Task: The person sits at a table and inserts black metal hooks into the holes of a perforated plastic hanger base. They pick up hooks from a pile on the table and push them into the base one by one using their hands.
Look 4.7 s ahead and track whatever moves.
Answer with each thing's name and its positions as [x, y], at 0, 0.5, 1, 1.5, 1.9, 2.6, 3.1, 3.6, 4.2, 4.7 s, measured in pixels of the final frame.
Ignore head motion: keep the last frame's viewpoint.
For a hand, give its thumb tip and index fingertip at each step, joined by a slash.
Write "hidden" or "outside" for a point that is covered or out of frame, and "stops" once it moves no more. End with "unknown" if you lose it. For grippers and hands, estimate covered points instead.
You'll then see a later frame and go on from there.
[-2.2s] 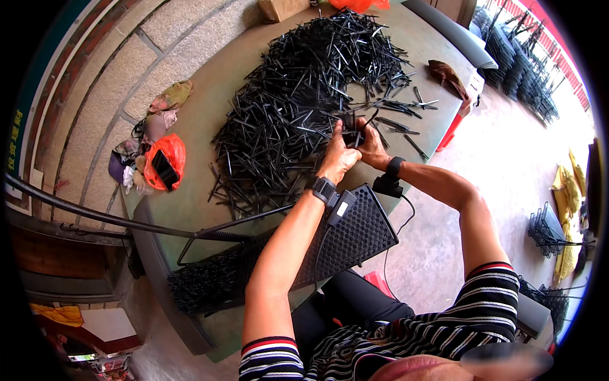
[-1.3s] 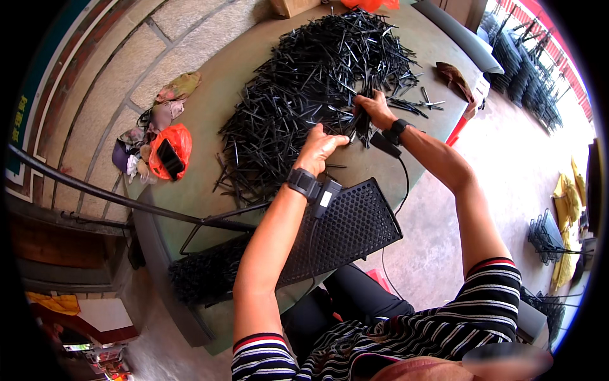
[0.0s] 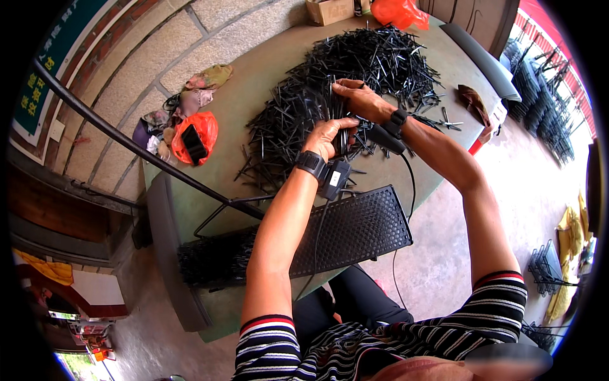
bundle of black metal hooks: [339, 122] [339, 129] [335, 126] [348, 131] [322, 133] [361, 145] [358, 223] [234, 303] [236, 293] [224, 303]
left hand: [356, 124]/[354, 121] [358, 122]/[352, 126] [353, 121]/[348, 126] [341, 101]/[350, 106] [323, 109]/[324, 109] [379, 150]/[378, 146] [374, 222]/[377, 209] [252, 300]/[248, 295] [248, 288]/[229, 282] [232, 300]/[226, 290]
right hand: [333, 86]/[329, 92] [350, 102]/[337, 90] [359, 62]/[358, 65] [362, 128]/[349, 113] [434, 156]/[441, 145] [375, 83]/[339, 112] [334, 182]/[325, 171] [263, 342]/[253, 301] [231, 316]/[223, 280] [248, 310]/[242, 296]

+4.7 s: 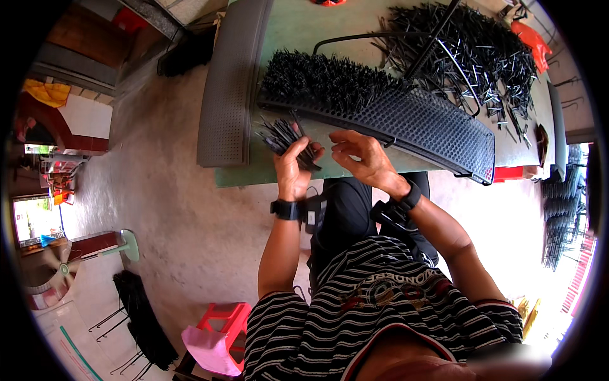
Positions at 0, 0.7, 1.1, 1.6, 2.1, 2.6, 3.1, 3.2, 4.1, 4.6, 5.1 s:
bundle of black metal hooks: [288, 140] [372, 175] [376, 170] [365, 147] [368, 143] [366, 139] [364, 137] [364, 137] [367, 139] [366, 135] [371, 141]
left hand: [306, 139]/[298, 126] [383, 191]/[386, 177] [389, 189]/[389, 178] [378, 150]/[380, 144] [390, 150]/[384, 140] [387, 148]/[380, 137] [386, 145]/[379, 134] [386, 146]/[379, 134] [389, 147]/[383, 139] [391, 144]/[384, 134] [394, 147]/[389, 139]
right hand: [336, 155]/[332, 137] [369, 136]/[365, 140] [380, 125]/[375, 131] [392, 176]/[391, 158] [404, 128]/[400, 132] [416, 81]/[422, 73] [407, 80]/[410, 70] [404, 81]/[407, 73] [418, 80]/[421, 74] [403, 85]/[405, 81] [423, 85]/[426, 84]

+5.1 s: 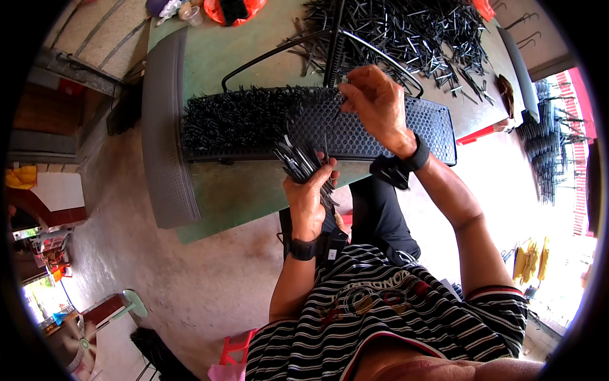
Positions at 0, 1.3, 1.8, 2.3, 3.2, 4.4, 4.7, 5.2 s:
bundle of black metal hooks: [304, 166] [308, 166] [307, 166] [311, 167] [316, 166] [305, 170] stops
left hand: [329, 165]/[322, 157] [332, 165]/[325, 160] [333, 165]/[323, 159] [337, 168]/[329, 158] [343, 169]/[334, 159] [322, 164]/[319, 155] stops
right hand: [342, 89]/[346, 85] [350, 75]/[359, 67] [336, 102]/[339, 101] [364, 80]/[364, 76] [347, 123]/[344, 123] [354, 186]/[336, 177] [352, 186]/[341, 174] [347, 181]/[334, 164]

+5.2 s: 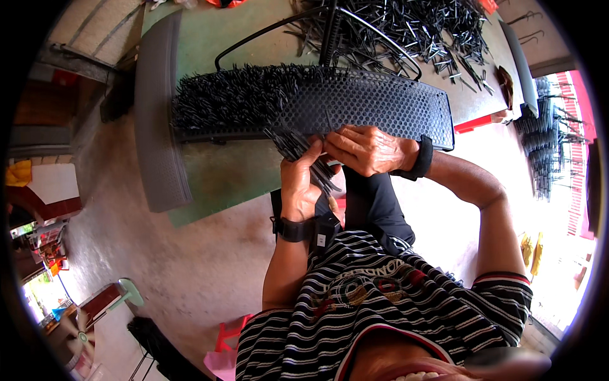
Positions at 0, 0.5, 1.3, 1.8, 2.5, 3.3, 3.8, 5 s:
bundle of black metal hooks: [299, 151] [289, 150] [292, 159] [299, 153] [288, 159] [288, 158] [285, 158] [292, 159]
left hand: [319, 142]/[318, 138] [317, 141]/[314, 135] [319, 156]/[310, 146] [325, 160]/[319, 142] [315, 156]/[305, 145] [312, 154]/[304, 144] [311, 153]/[302, 142] [313, 155]/[309, 147]
right hand: [342, 161]/[329, 143] [359, 113]/[352, 94] [328, 73]/[336, 69] [331, 67]/[337, 57] [315, 86]/[325, 83] [330, 66]/[331, 58] [317, 66]/[319, 59] [333, 155]/[324, 146]

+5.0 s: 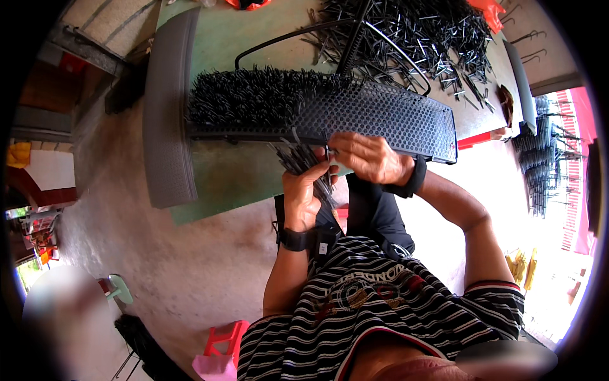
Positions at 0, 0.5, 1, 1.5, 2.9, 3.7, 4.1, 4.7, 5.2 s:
left hand: [326, 160]/[321, 153] [330, 155]/[321, 150] [331, 161]/[325, 151] [327, 162]/[326, 154] [336, 167]/[333, 157] [336, 168]/[336, 164] [339, 169]/[337, 165] [332, 168]/[331, 165] [333, 165]/[332, 156]
right hand: [346, 161]/[339, 151] [328, 148]/[336, 142] [341, 84]/[347, 74] [328, 81]/[332, 74] [333, 81]/[333, 73] [316, 99]/[323, 95] [332, 85]/[334, 86] [319, 91]/[323, 86] [335, 83]/[336, 81]

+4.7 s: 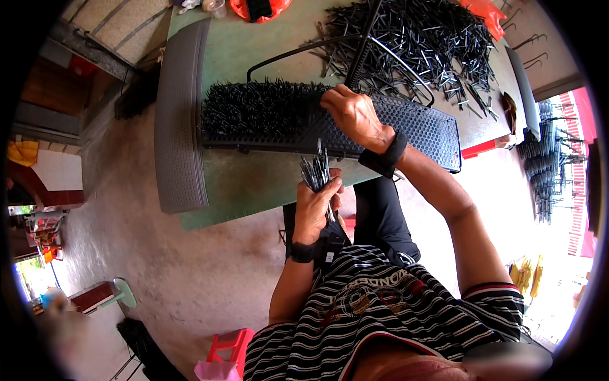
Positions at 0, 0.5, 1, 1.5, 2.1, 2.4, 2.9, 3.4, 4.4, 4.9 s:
bundle of black metal hooks: [317, 175] [319, 173] [302, 175] [304, 177] [296, 178] [297, 176] [303, 174] stops
left hand: [340, 178]/[339, 175] [341, 175]/[340, 167] [322, 172]/[322, 167] [328, 173]/[321, 167] [319, 174]/[312, 169] [319, 172]/[314, 169] [327, 171]/[320, 166] [331, 165]/[325, 160] [326, 164]/[324, 158] [325, 169]/[321, 162]
right hand: [327, 103]/[331, 99] [343, 96]/[343, 94] [347, 84]/[351, 81] [342, 92]/[345, 94] [332, 97]/[336, 91] [328, 99]/[331, 93] [327, 109]/[330, 106] [336, 105]/[340, 98] [341, 140]/[339, 133] [330, 153]/[327, 147]

